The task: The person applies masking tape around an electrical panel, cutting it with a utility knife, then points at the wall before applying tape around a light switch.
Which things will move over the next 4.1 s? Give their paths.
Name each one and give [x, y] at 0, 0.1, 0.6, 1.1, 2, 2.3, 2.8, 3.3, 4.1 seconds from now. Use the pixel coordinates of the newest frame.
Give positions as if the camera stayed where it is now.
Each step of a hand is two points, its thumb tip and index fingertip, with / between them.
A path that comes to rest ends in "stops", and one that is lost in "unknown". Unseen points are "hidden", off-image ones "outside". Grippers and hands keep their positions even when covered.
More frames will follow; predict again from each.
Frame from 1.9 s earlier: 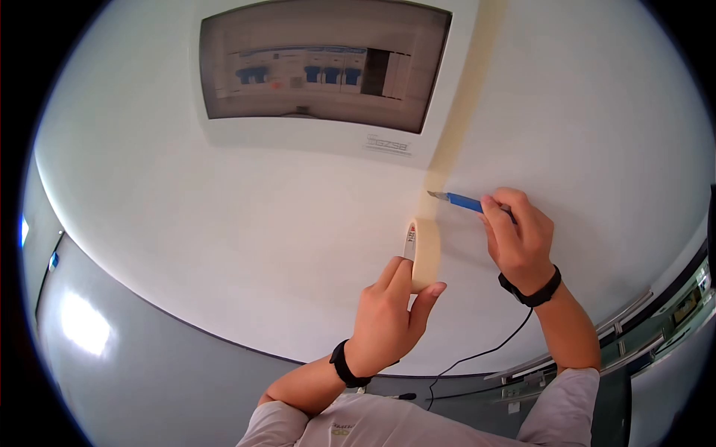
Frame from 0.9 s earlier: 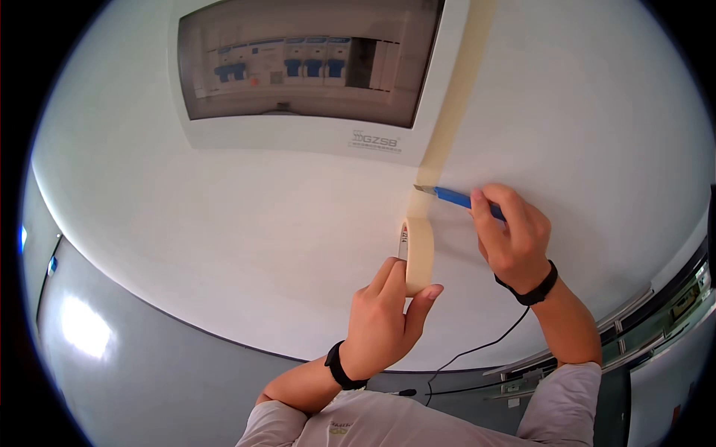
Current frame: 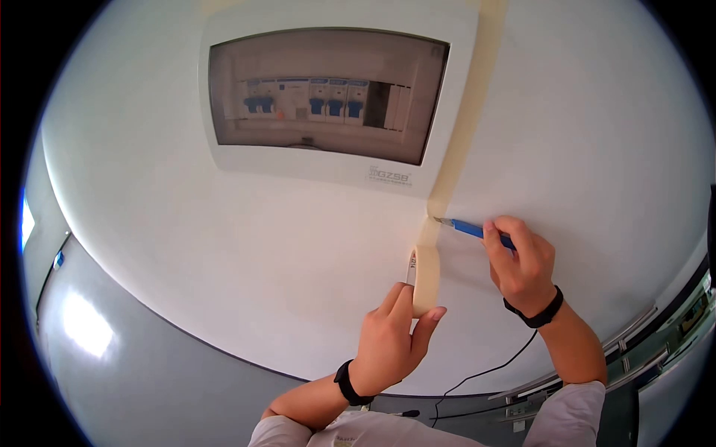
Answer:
roll of beige masking tape: [424, 282] [422, 280] [423, 281] [412, 262] [406, 276] hidden hidden hidden outside
blue utility knife: [471, 229] [471, 229] [479, 231] [486, 182] [514, 210] [491, 323] [453, 411] [429, 419] [356, 437]
left hand: [437, 304]/[420, 307] [437, 303]/[420, 306] [437, 305]/[417, 307] [439, 286]/[432, 223] [417, 306]/[435, 218] [400, 306]/[410, 220] [416, 298]/[422, 211] [419, 298]/[436, 211] outside/[214, 431]
right hand: [494, 230]/[492, 228] [494, 229]/[492, 226] [499, 229]/[498, 228] [461, 206]/[490, 199] [481, 222]/[502, 235] [479, 326]/[483, 338] [448, 411]/[454, 417] [427, 419]/[431, 421] [358, 442]/[359, 439]

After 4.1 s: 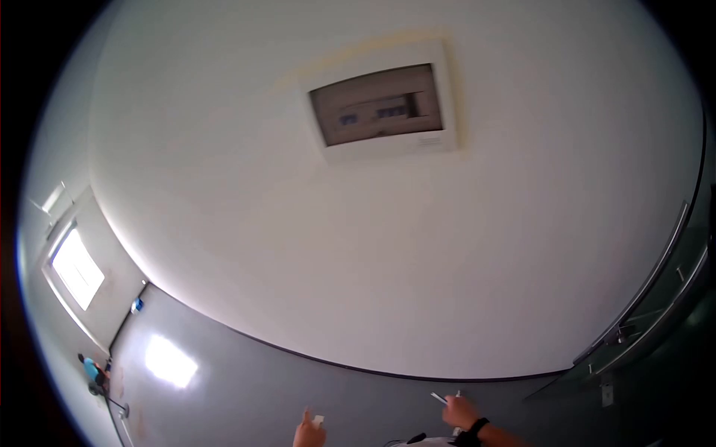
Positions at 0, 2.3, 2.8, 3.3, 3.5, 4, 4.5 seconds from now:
roll of beige masking tape: [319, 422] hidden hidden [355, 330] [353, 326] [344, 307] [335, 305]
blue utility knife: [444, 400] hidden hidden [379, 337] [379, 342] [374, 319] [368, 322]

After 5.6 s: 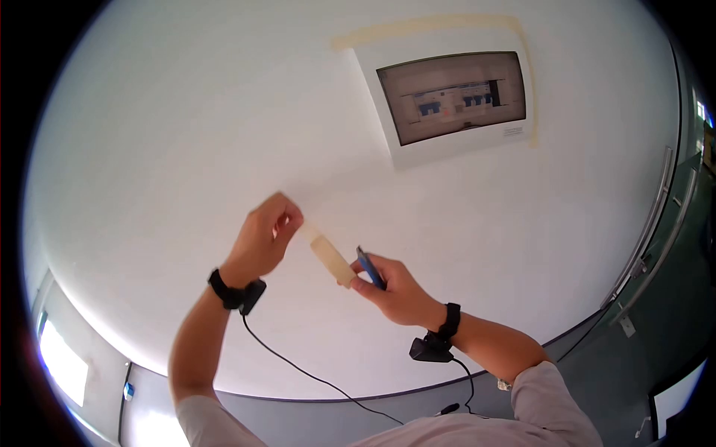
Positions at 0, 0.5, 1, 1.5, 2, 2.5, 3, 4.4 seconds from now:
roll of beige masking tape: [333, 260] [299, 360] [293, 294] [374, 212] [387, 195] [396, 185] stops
blue utility knife: [370, 269] [313, 363] [323, 303] [410, 241] [417, 234] [429, 223] [425, 222] [426, 216]
left hand: [293, 217]/[294, 218] [272, 336]/[272, 337] [229, 247]/[230, 250] [316, 88]/[309, 92] [338, 59]/[332, 61] [346, 59]/[338, 59] [348, 57]/[339, 57] [348, 59]/[314, 38]
right hand: [352, 278]/[355, 277] [311, 368]/[312, 366] [306, 309]/[311, 310] [387, 243]/[383, 235] [392, 221]/[392, 211] [402, 207]/[402, 202] [397, 207]/[396, 204] [398, 203]/[401, 204]

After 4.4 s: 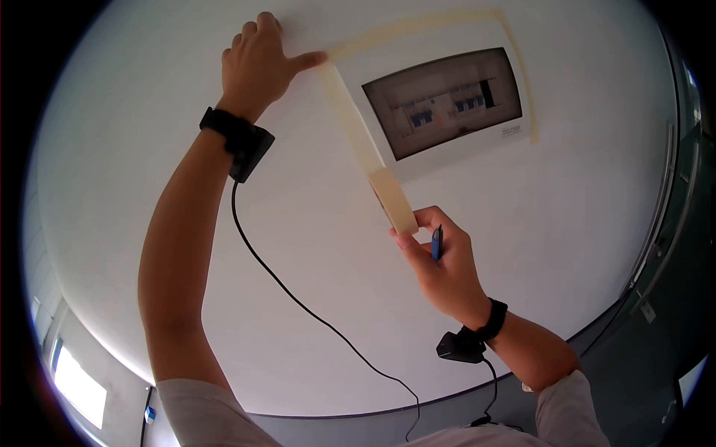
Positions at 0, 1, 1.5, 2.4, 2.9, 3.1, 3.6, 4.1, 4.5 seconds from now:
blue utility knife: [436, 244] [439, 234] [443, 248] [445, 249] [452, 240] [447, 244] [448, 244] [450, 242] [442, 244]
left hand: [321, 50]/[276, 31] [322, 62]/[282, 43] [329, 65]/[275, 14] [326, 72]/[283, 23] [338, 95]/[287, 36] [343, 97]/[291, 35] [355, 113]/[298, 51] [362, 137]/[307, 70] [364, 141]/[313, 64]
right hand: [400, 230]/[404, 229] [400, 229]/[397, 226] [405, 238]/[394, 220] [404, 236]/[395, 225] [406, 226]/[398, 219] [400, 231]/[393, 221] [404, 231]/[398, 222] [403, 226]/[397, 220] [399, 234]/[389, 227]

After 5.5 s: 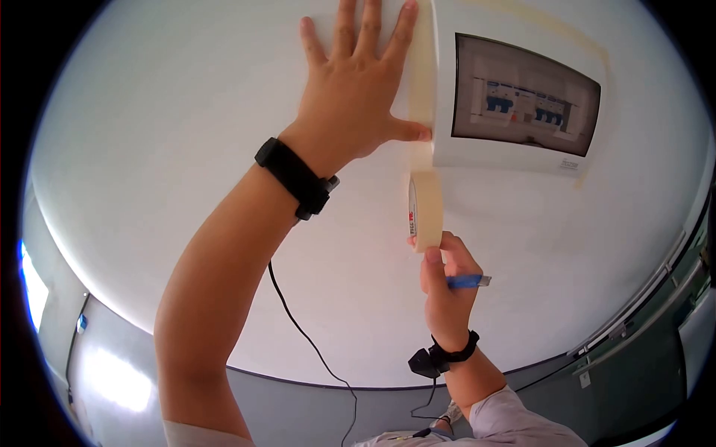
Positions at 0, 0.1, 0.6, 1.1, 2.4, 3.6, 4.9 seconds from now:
roll of beige masking tape: [425, 210] [425, 211] [425, 206] [424, 212] [410, 209] stops
blue utility knife: [467, 282] [466, 286] [495, 280] [470, 276] [399, 392] [415, 400] [421, 398]
right hand: [427, 244]/[419, 240] [427, 247]/[419, 240] [452, 250]/[442, 222] [428, 249]/[425, 236] [396, 396]/[401, 388] [411, 405]/[414, 398] [418, 402]/[422, 394]

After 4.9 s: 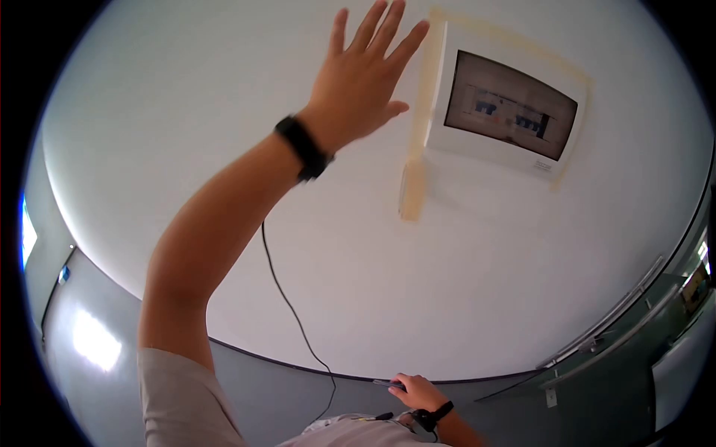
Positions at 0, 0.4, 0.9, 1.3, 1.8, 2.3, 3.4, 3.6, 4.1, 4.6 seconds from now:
roll of beige masking tape: [412, 191] [412, 191] [412, 191] [412, 191] [412, 191] [412, 191] [415, 212] stops
blue utility knife: [394, 384] [409, 401] [397, 374] [414, 371] [448, 349] [457, 315] [453, 197] [445, 191] [440, 189] [438, 188]
left hand: [406, 108]/[419, 26] [335, 305]/[330, 291] [355, 315]/[353, 303] [364, 312]/[366, 306] [397, 299]/[392, 292] [385, 289]/[377, 277] [434, 252]/[412, 228] [433, 248]/[413, 227] [427, 237]/[404, 200] [430, 237]/[412, 199]
right hand: [390, 387]/[395, 380] [405, 400]/[409, 397] [405, 378]/[405, 375] [425, 377]/[423, 373] [455, 354]/[453, 348] [466, 322]/[461, 312] [462, 201]/[466, 187] [456, 196]/[459, 183] [453, 193]/[455, 182] [452, 191]/[454, 181]

